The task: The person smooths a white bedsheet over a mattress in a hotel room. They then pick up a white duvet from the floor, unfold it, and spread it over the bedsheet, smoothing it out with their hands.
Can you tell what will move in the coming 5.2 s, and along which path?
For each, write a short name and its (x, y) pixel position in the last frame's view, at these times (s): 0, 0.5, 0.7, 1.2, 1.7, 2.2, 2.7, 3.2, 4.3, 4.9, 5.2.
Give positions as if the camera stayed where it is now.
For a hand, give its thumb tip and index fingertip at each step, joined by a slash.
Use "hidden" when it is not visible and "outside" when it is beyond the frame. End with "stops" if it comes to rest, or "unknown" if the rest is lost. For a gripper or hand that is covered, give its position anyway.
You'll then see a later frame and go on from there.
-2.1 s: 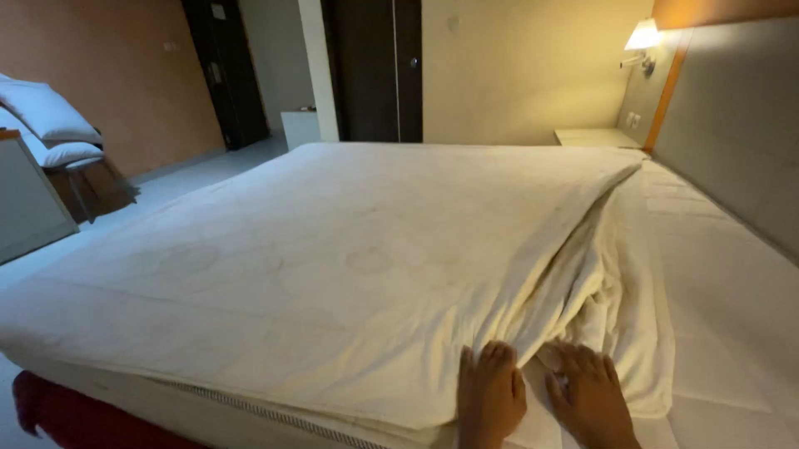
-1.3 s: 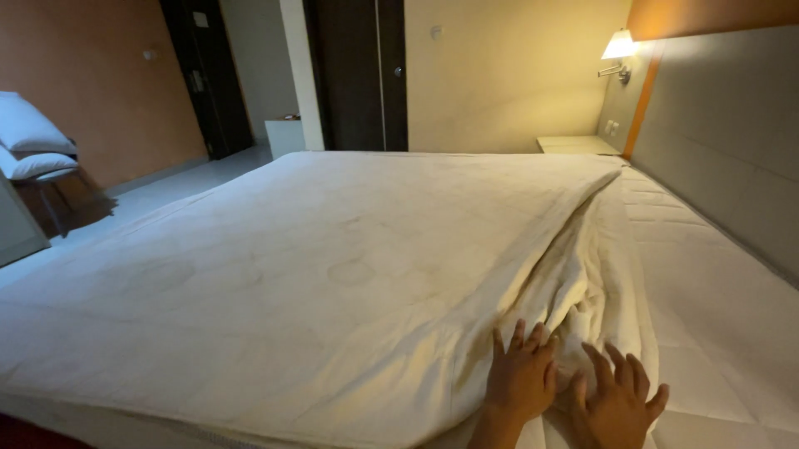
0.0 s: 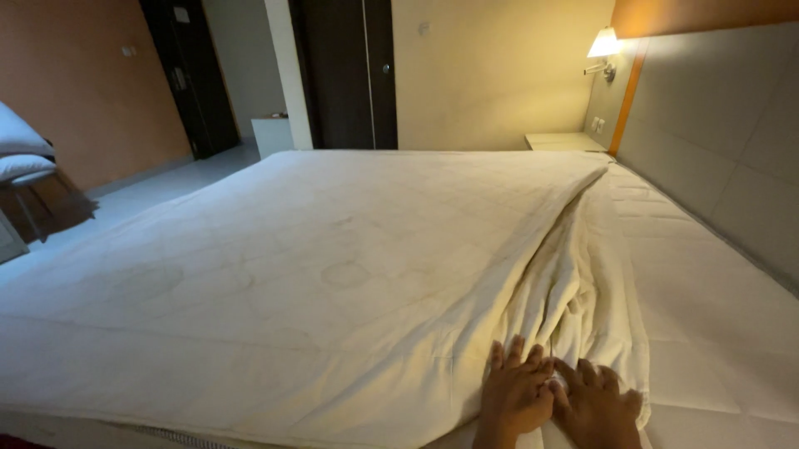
left hand: (547, 390)/(551, 362) (558, 391)/(556, 365) (565, 393)/(563, 365) (565, 391)/(562, 361) (569, 390)/(564, 359) (571, 405)/(557, 370) (568, 408)/(557, 377) (573, 411)/(567, 386) (559, 397)/(560, 366) (571, 406)/(570, 380) (587, 404)/(585, 378)
right hand: (554, 386)/(561, 360) (564, 390)/(570, 360) (570, 393)/(573, 362) (571, 390)/(576, 360) (577, 394)/(580, 363) (575, 403)/(574, 372) (574, 403)/(578, 380) (580, 408)/(575, 378) (565, 405)/(580, 368) (576, 419)/(589, 384) (595, 413)/(601, 381)

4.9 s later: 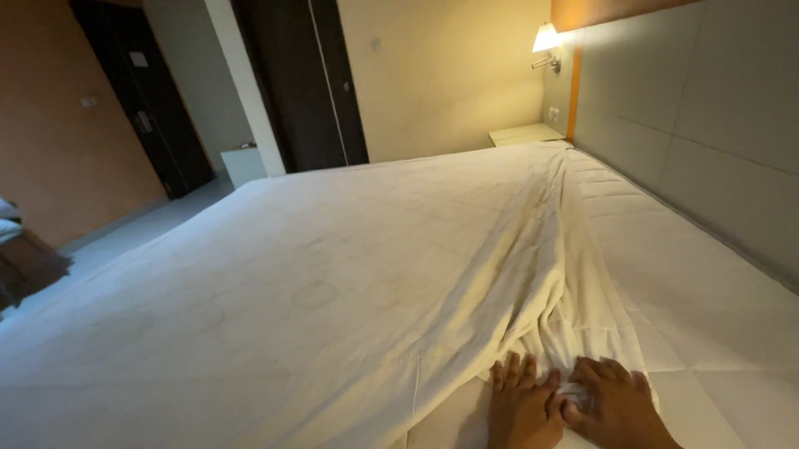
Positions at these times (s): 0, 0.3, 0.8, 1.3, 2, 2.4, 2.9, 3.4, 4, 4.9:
white bedsheet: (321, 293) (324, 295) (318, 291) (312, 299) (313, 290) (316, 294) (310, 291) (297, 294) stops
left hand: (559, 398)/(555, 371) (574, 394)/(569, 367) (604, 406)/(588, 373) (534, 394)/(522, 355) (532, 396)/(513, 364) (536, 401)/(515, 371) (553, 414)/(530, 384) (502, 402)/(497, 364) (507, 406)/(491, 370) (554, 435)/(521, 388)
right hand: (566, 410)/(576, 371) (583, 402)/(585, 367) (613, 407)/(612, 383) (547, 395)/(540, 354) (541, 395)/(540, 356) (543, 402)/(542, 365) (562, 411)/(551, 378) (519, 399)/(512, 362) (515, 404)/(504, 358) (554, 425)/(539, 383)

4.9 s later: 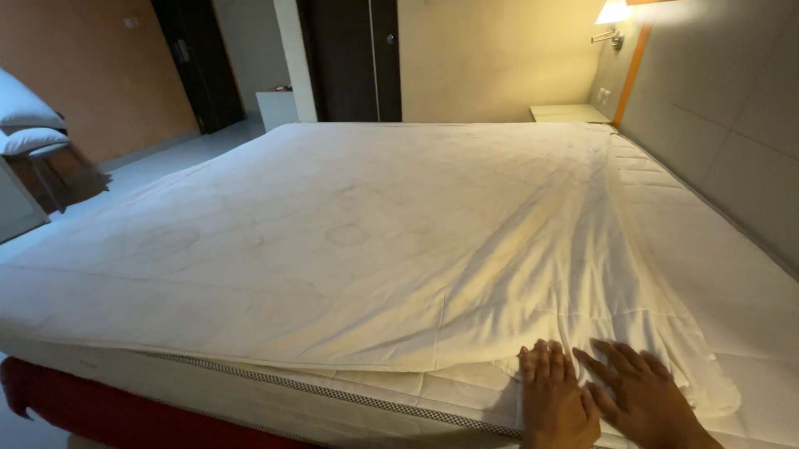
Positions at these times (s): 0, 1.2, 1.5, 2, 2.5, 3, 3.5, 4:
left hand: (590, 394)/(562, 350) (551, 368)/(540, 335) (566, 386)/(549, 347) (566, 396)/(549, 350) (552, 406)/(533, 357) (558, 389)/(546, 369) (557, 411)/(542, 383) (503, 369)/(485, 337)
right hand: (590, 386)/(579, 349) (560, 367)/(553, 331) (573, 388)/(561, 342) (570, 386)/(564, 343) (546, 389)/(538, 349) (559, 386)/(549, 366) (563, 406)/(550, 366) (540, 379)/(542, 346)

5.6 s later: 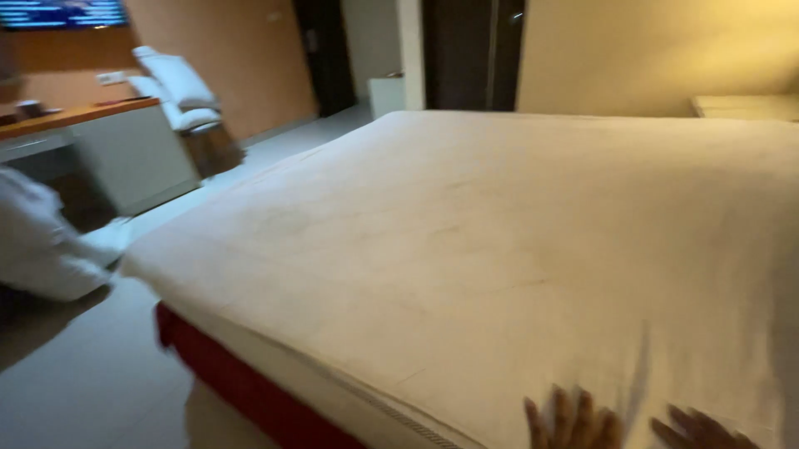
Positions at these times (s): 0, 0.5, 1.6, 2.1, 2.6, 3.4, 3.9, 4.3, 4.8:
white bedsheet: (468, 234) (488, 248) (517, 241) (523, 245) (537, 246) (519, 236) (504, 242) (501, 239) (538, 241)
left hand: (615, 429)/(602, 412) outside/(646, 423) unknown
right hand: (667, 446)/(660, 403) outside/(701, 425) outside outside/(714, 441) outside (728, 391)/(743, 359) (727, 428)/(729, 397) (739, 409)/(743, 387) outside

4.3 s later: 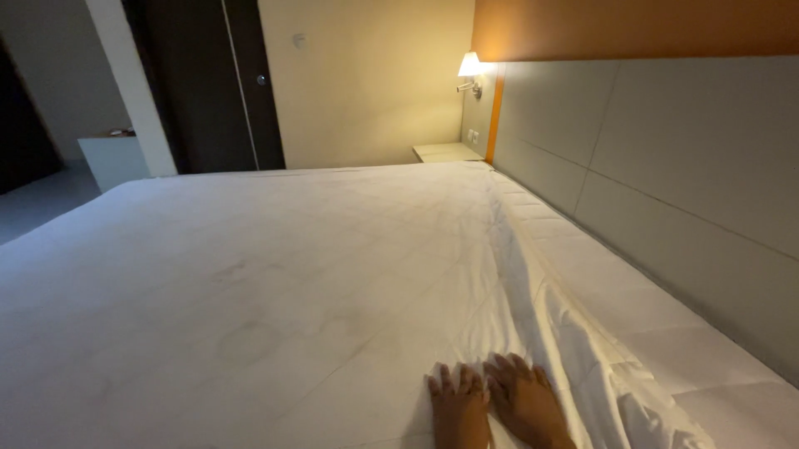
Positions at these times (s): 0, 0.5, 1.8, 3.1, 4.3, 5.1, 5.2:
white bedsheet: (281, 314) (312, 310) (312, 319) (302, 308) (333, 298) (347, 298) (346, 300)
left hand: (487, 392)/(473, 370) (540, 413)/(524, 377) (556, 411)/(540, 377) (538, 382)/(524, 346) (539, 390)/(522, 361) stops
right hand: (490, 384)/(488, 364) (558, 393)/(552, 364) (574, 387)/(586, 360) (542, 375)/(540, 352) (556, 382)/(556, 360) (544, 381)/(547, 352) (546, 383)/(545, 352)

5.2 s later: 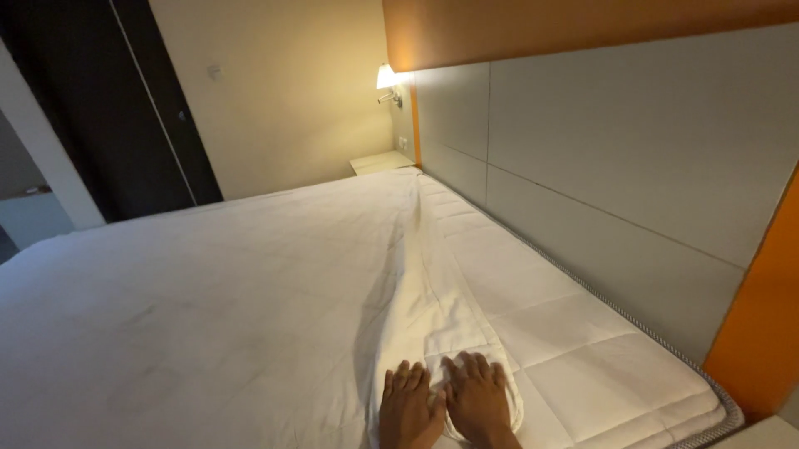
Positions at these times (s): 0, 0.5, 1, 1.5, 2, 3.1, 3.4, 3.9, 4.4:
white bedsheet: (237, 331) (231, 334) (251, 331) (253, 333) (267, 330) (261, 328) (261, 327) (270, 324) (284, 318)
left hand: (441, 396)/(425, 370) (450, 399)/(429, 369) (492, 404)/(463, 370) (494, 402)/(484, 377) (505, 411)/(488, 383) (523, 403)/(499, 373) (520, 412)/(492, 380) (526, 408)/(508, 384) (558, 408)/(541, 379)
right hand: (447, 385)/(448, 354) (453, 384)/(450, 357) (488, 386)/(484, 357) (513, 397)/(509, 367) (515, 409)/(515, 370) (538, 397)/(534, 358) (526, 402)/(529, 363) (540, 393)/(532, 372) (567, 377)/(557, 363)

